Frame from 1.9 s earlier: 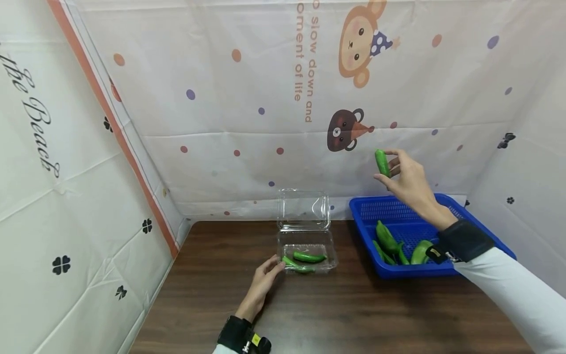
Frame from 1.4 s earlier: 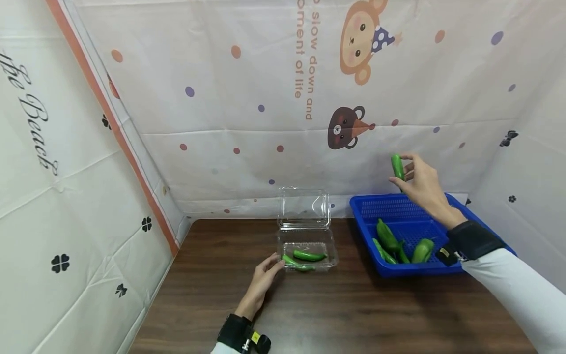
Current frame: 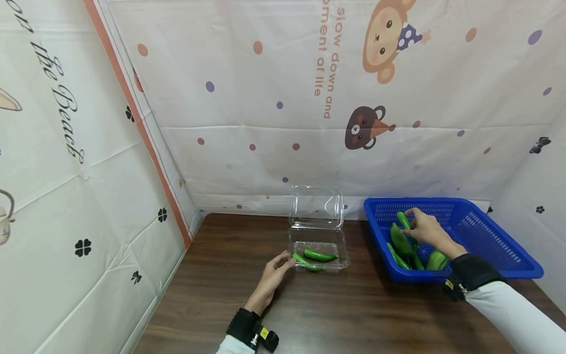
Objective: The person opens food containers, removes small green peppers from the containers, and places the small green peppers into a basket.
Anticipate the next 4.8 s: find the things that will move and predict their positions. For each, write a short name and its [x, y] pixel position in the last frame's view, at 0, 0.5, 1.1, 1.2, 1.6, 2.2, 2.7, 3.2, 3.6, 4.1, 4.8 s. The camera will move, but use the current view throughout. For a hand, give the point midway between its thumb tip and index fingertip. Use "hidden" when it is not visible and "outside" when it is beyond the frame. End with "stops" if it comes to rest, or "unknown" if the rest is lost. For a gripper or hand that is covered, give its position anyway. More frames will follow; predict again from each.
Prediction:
small green pepper: [405, 223] [404, 240] [399, 250] [399, 250] [399, 251] stops
right hand: [408, 226] [405, 242] [404, 253] [404, 254] [406, 255] [384, 219] [340, 222] [318, 249] [314, 255] [314, 256] [316, 246]

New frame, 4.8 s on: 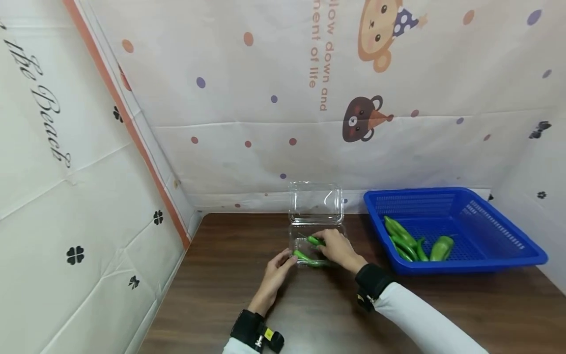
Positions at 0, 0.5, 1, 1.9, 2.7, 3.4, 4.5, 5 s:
small green pepper with thin stem: [317, 242] [330, 212] [369, 186] [380, 175] [389, 163] [406, 152] [424, 166] [424, 181]
right hand: [317, 243] [333, 216] [371, 188] [380, 174] [389, 161] [407, 150] [426, 166] [427, 180]

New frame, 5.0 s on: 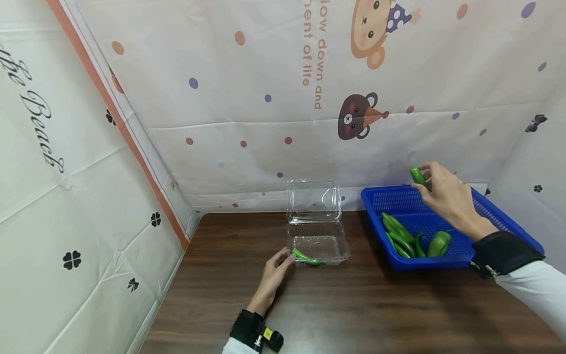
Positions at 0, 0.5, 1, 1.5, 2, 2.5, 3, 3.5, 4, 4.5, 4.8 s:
small green pepper with thin stem: [419, 178] [420, 187] [417, 198] [420, 209] [415, 218] [413, 231] [411, 240] [409, 243] [412, 246] hidden hidden
right hand: [423, 177] [421, 187] [419, 201] [421, 212] [418, 223] [418, 235] [416, 241] [413, 247] [412, 236] [392, 209] [385, 203]

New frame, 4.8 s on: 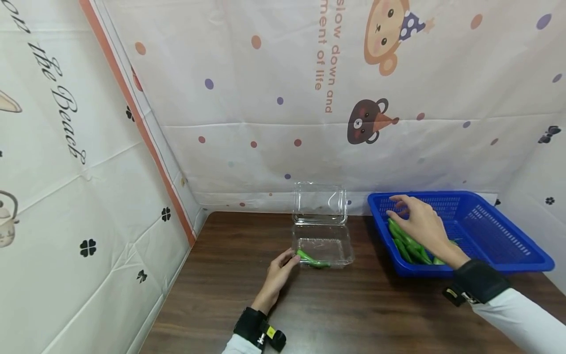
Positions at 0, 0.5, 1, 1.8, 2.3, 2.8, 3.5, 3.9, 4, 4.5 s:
right hand: [393, 208] [377, 214] [370, 215] [354, 207] [342, 205] [338, 206] [327, 227] [324, 236] [322, 238] [316, 248]

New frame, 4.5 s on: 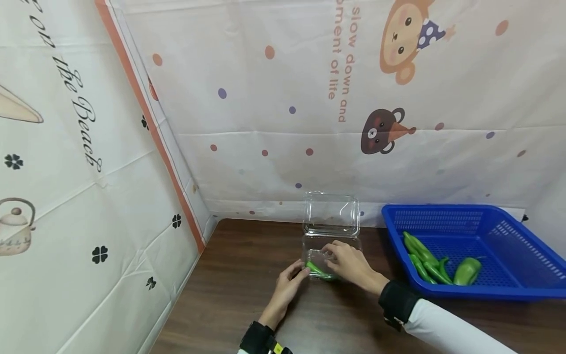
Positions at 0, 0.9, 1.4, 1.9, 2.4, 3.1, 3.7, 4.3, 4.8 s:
small curved light green pepper: [320, 272] [319, 267] [320, 265] [319, 260] [321, 249] [336, 229] [374, 209] [414, 189] [427, 189]
right hand: [326, 260] [317, 270] [318, 270] [319, 263] [321, 251] [335, 230] [372, 208] [413, 190] [428, 189]

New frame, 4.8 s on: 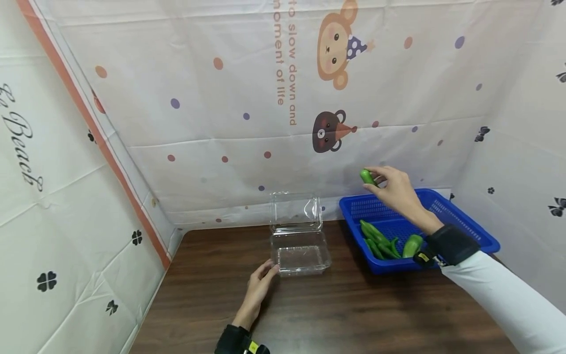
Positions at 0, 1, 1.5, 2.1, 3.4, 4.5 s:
small curved light green pepper: [368, 178] [386, 183] [388, 191] [392, 199] [394, 226] [390, 241]
right hand: [368, 178] [388, 182] [389, 190] [394, 200] [397, 229] [396, 244]

